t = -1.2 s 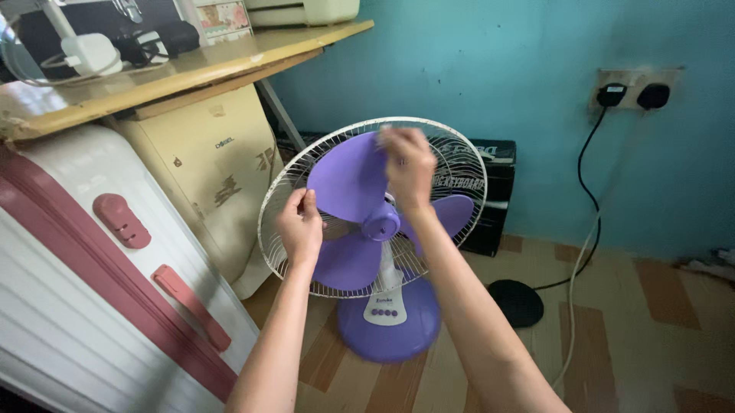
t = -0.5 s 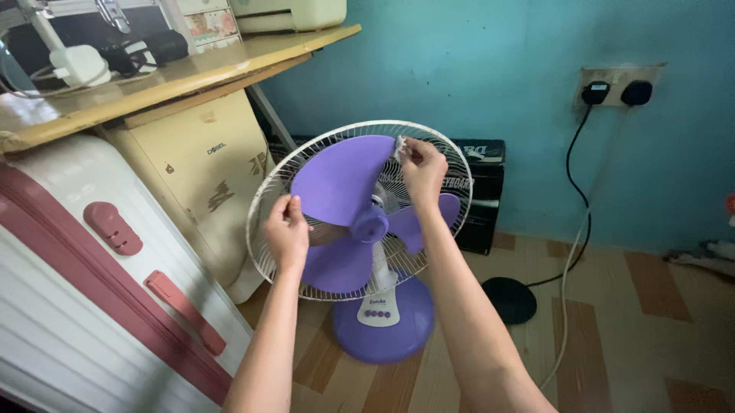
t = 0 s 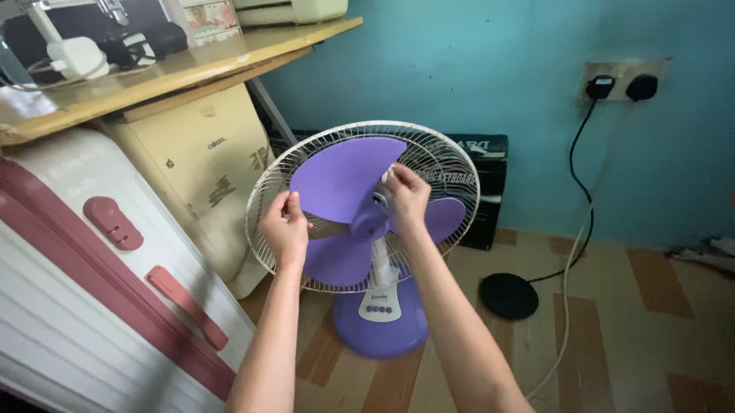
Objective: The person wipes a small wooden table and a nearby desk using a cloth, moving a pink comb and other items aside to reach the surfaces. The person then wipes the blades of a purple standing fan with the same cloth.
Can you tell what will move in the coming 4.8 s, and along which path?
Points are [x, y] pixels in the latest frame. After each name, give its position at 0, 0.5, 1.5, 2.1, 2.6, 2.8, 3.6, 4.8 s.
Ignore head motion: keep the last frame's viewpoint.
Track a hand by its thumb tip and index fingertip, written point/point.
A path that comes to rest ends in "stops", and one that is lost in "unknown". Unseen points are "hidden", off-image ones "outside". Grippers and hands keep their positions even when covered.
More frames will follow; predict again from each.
small crumpled white cloth: [387, 177] [392, 151] [345, 172] [334, 182] [341, 197] [353, 180] [342, 194] [331, 147]
left hand: [296, 192]/[294, 190] [294, 197]/[296, 196] [295, 195]/[295, 191] [294, 196]/[294, 193] [293, 199]/[295, 196] [294, 199]/[296, 196] [291, 202]/[294, 200] [286, 208]/[287, 204]
right hand: [391, 171]/[391, 163] [388, 158]/[389, 150] [356, 177]/[343, 172] [348, 186]/[339, 183] [346, 203]/[343, 192] [364, 184]/[360, 175] [348, 202]/[341, 197] [345, 152]/[333, 143]

